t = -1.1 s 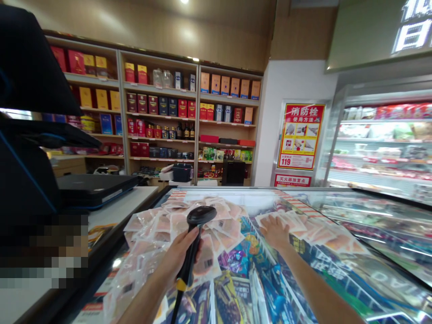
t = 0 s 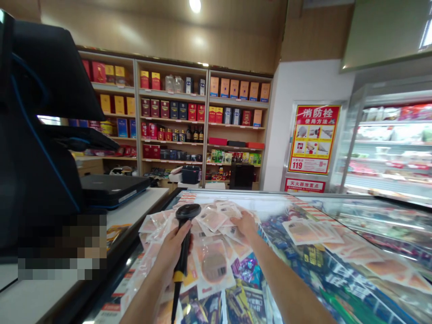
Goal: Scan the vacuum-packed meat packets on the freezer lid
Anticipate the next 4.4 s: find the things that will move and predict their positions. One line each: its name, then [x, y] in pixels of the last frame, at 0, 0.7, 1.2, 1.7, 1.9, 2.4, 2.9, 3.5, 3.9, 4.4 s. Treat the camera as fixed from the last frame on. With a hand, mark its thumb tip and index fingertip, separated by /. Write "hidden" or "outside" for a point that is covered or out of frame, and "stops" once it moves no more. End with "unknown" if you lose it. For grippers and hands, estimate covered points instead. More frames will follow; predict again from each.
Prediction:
black and yellow barcode scanner: [185, 235] [214, 250] [221, 259] [210, 246] [205, 242] [204, 244] [208, 248] [221, 259] [221, 258] [206, 245]
vacuum-packed meat packet: [234, 216] [263, 226] [264, 225] [292, 226] [293, 229] [296, 230] [296, 230] [296, 230] [296, 230] hidden
vacuum-packed meat packet: hidden hidden hidden [245, 234] [245, 234] [243, 232] [258, 234] [265, 225] [263, 223] [273, 227]
left hand: [193, 222]/[193, 232] [219, 238]/[226, 246] [223, 248]/[232, 254] [215, 237]/[221, 242] [211, 235]/[216, 238] [209, 234]/[214, 238] [214, 238]/[218, 242] [226, 249]/[232, 255] [225, 249]/[231, 255] [211, 234]/[216, 240]
right hand: [234, 218]/[238, 216] [269, 228]/[269, 228] [268, 229]/[267, 228] [297, 227]/[298, 225] [302, 231]/[307, 232] [245, 235]/[249, 223] [261, 230]/[263, 231] [269, 224]/[271, 224] [269, 224]/[270, 224] unknown

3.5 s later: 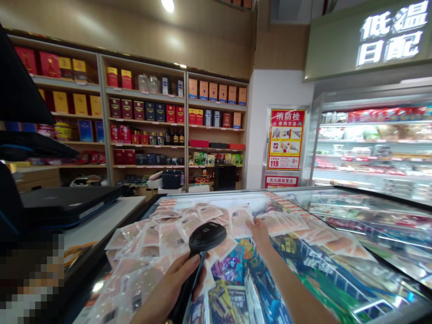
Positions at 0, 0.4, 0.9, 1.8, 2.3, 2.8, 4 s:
black and yellow barcode scanner: [196, 265] [196, 263] [181, 252] [164, 245] [154, 246] [163, 248] [185, 256]
vacuum-packed meat packet: [241, 223] [239, 222] [249, 224] [263, 227] [263, 227] [263, 227] hidden
vacuum-packed meat packet: hidden hidden hidden [187, 228] [186, 229] [215, 221] [255, 224]
left hand: [201, 253]/[208, 259] [200, 253]/[207, 258] [186, 240]/[193, 245] [170, 233]/[174, 239] [159, 231]/[164, 236] [167, 234]/[177, 236] [193, 246]/[199, 248]

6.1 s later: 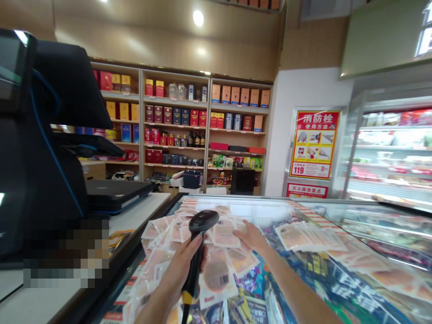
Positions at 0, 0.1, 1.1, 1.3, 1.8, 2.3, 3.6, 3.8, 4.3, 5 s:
black and yellow barcode scanner: [197, 246] [199, 247] [189, 277] [204, 283] [238, 295] [236, 291] [224, 301] [217, 304] [217, 304] [240, 305]
vacuum-packed meat packet: hidden [225, 237] [234, 237] [258, 241] [268, 243] [321, 258] [384, 298] stops
vacuum-packed meat packet: hidden hidden hidden hidden hidden hidden [257, 246] [254, 249] [260, 252] [296, 258]
left hand: [203, 235]/[207, 240] [205, 236]/[208, 242] [197, 261]/[204, 268] [210, 265]/[219, 272] [245, 277]/[251, 286] [243, 273]/[249, 278] [229, 283]/[237, 293] [220, 286]/[228, 303] [221, 287]/[232, 294] [246, 288]/[254, 297]

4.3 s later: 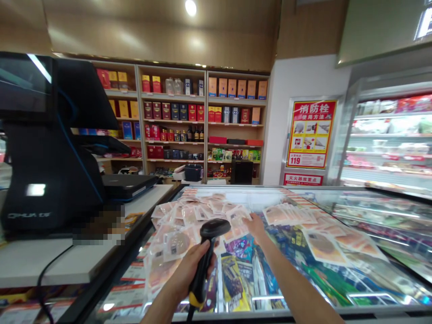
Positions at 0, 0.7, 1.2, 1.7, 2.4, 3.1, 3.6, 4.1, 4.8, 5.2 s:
black and yellow barcode scanner: [207, 251] [220, 248] [248, 254] [246, 256] [190, 256] [180, 262] [218, 264] [227, 262] [240, 264] [214, 258]
vacuum-packed meat packet: [240, 221] [265, 223] [302, 236] [305, 238] [304, 243] stops
vacuum-packed meat packet: hidden hidden hidden hidden [226, 228] [219, 235] hidden hidden [298, 238] [301, 241]
left hand: [209, 241]/[217, 247] [224, 238]/[231, 245] [253, 242]/[255, 258] [250, 244]/[253, 259] [195, 243]/[199, 252] [184, 249]/[191, 258] [220, 251]/[224, 262] [231, 250]/[232, 262] [244, 251]/[246, 265] [219, 246]/[222, 259]
right hand: [244, 218]/[245, 217] [268, 221]/[269, 221] [305, 232]/[309, 232] [309, 237]/[315, 235] [228, 229]/[230, 228] [223, 226]/[223, 231] unknown

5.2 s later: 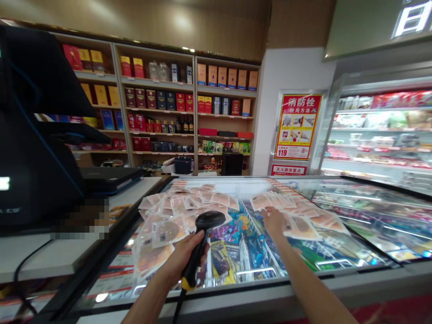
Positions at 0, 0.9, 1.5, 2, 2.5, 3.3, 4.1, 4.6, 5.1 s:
black and yellow barcode scanner: [200, 241] [177, 244] [195, 239] [193, 238] [200, 211] [206, 220] [192, 212] [191, 212] [196, 214]
vacuum-packed meat packet: hidden [219, 219] [226, 234] [239, 209] [239, 204] [239, 199] [274, 215] [270, 211] [270, 211]
left hand: [205, 231]/[208, 242] [180, 231]/[189, 237] [198, 227]/[206, 234] [194, 229]/[204, 234] [204, 204]/[208, 210] [208, 214]/[214, 219] [195, 204]/[199, 210] [194, 204]/[199, 210] [199, 208]/[204, 212]
right hand: [264, 211]/[265, 210] [226, 220]/[228, 214] [231, 226]/[233, 225] [246, 211]/[247, 210] [246, 206]/[246, 206] [247, 204]/[248, 203] [280, 210]/[283, 205] [223, 198]/[230, 199] [237, 200]/[236, 200]

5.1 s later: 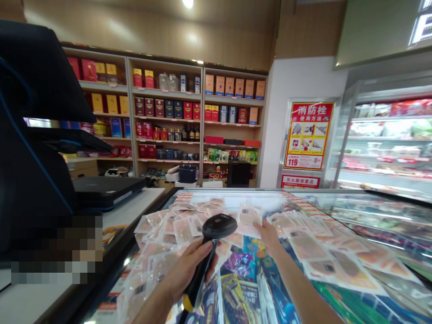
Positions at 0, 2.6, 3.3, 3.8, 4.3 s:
black and yellow barcode scanner: [209, 251] [238, 254] [215, 248] stops
vacuum-packed meat packet: [250, 220] [311, 242] stops
vacuum-packed meat packet: hidden hidden [247, 224] [247, 225] [237, 225]
left hand: [213, 242]/[219, 246] [243, 243]/[250, 251] [220, 237]/[225, 241] stops
right hand: [255, 222]/[253, 221] [316, 235]/[316, 235] [263, 226]/[264, 226] [246, 230]/[252, 227] [240, 227]/[247, 219]

